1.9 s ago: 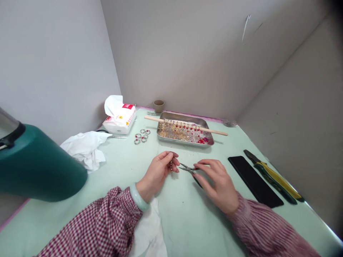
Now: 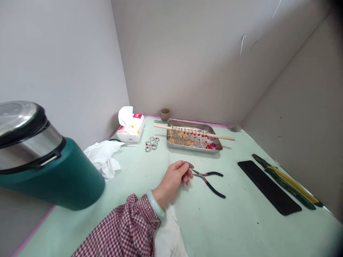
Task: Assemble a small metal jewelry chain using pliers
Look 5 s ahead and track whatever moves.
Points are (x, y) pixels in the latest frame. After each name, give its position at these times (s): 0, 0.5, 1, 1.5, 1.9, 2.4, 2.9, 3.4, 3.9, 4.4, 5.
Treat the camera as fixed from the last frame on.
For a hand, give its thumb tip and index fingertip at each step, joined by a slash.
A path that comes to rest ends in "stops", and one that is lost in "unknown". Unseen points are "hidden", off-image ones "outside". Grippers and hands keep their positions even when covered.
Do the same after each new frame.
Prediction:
black-handled needle-nose pliers: (204, 177) (204, 177) (204, 177) (206, 174) (203, 165) (198, 160) (197, 166) (197, 167) stops
left hand: (191, 164)/(194, 168) (191, 162)/(195, 167) (194, 166)/(197, 169) (190, 164)/(193, 166) (187, 160)/(190, 163) (188, 159)/(188, 165) (184, 157)/(186, 163) (184, 158)/(185, 164) (186, 159)/(187, 166) stops

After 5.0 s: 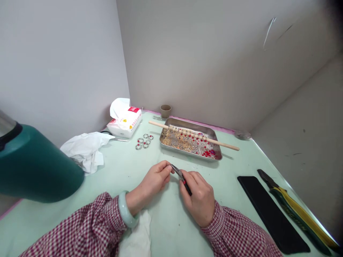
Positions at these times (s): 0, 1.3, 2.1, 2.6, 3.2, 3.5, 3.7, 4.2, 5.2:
small beaded metal chain: (170, 164) (169, 162) (169, 163) (169, 164) (168, 162) (171, 164) (169, 163) (170, 163) (165, 173)

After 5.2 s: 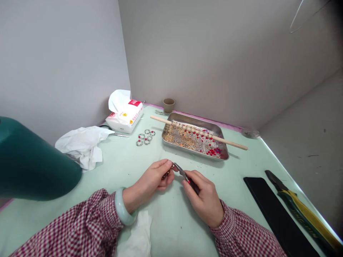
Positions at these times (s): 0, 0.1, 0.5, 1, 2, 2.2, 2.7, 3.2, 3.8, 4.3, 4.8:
small beaded metal chain: (168, 173) (168, 173) (175, 166) (169, 172) (175, 165) (174, 165) (174, 165) (175, 164) (176, 164) (175, 164) (173, 163)

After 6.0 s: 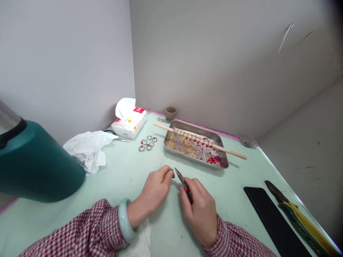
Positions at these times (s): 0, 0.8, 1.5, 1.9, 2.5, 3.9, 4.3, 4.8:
small beaded metal chain: (172, 170) (170, 178) (171, 178) (172, 178) (175, 174) stops
left hand: (172, 172)/(173, 180) (175, 175)/(173, 183) (174, 174)/(169, 183) (174, 176)/(169, 185) (175, 176)/(174, 185) stops
right hand: (184, 189)/(181, 182) (186, 186)/(180, 175) (185, 188)/(179, 181) (185, 189)/(179, 182) (186, 189)/(180, 185) (185, 189)/(176, 182) (184, 189)/(175, 184) (185, 189)/(174, 185)

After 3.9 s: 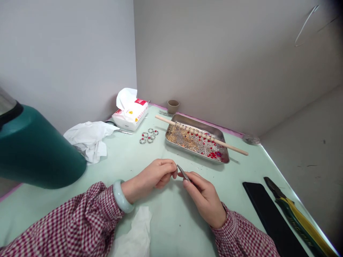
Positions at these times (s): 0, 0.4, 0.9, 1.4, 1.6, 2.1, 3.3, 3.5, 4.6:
small beaded metal chain: (176, 166) (177, 165) (177, 165) (176, 165) (176, 165) (176, 165) (175, 166) (173, 167) (170, 177)
right hand: (185, 181)/(177, 174) (184, 181)/(175, 176) (185, 181)/(175, 177) (185, 182)/(177, 176) (185, 182)/(177, 177) (185, 181)/(176, 186) (188, 181)/(182, 173) (189, 181)/(184, 171) (191, 182)/(185, 175)

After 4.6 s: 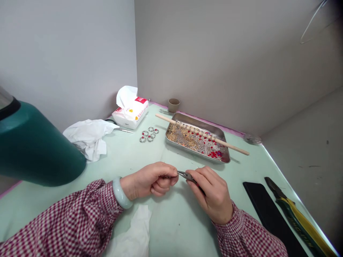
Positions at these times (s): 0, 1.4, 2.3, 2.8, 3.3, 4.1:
black-handled needle-nose pliers: (191, 178) (190, 175) (189, 175) (191, 176) (192, 171) (196, 171)
small beaded metal chain: (170, 176) (178, 164) (179, 165) (179, 165) (181, 162) (184, 163)
left hand: (177, 174)/(170, 182) (180, 165)/(178, 170) (180, 167)/(182, 172) (179, 167)/(181, 171) (179, 168)/(182, 175) (179, 171)/(181, 174)
right hand: (192, 182)/(186, 174) (188, 177)/(183, 173) (188, 177)/(183, 176) (188, 178)/(184, 174) (191, 173)/(187, 171) (193, 171)/(189, 169)

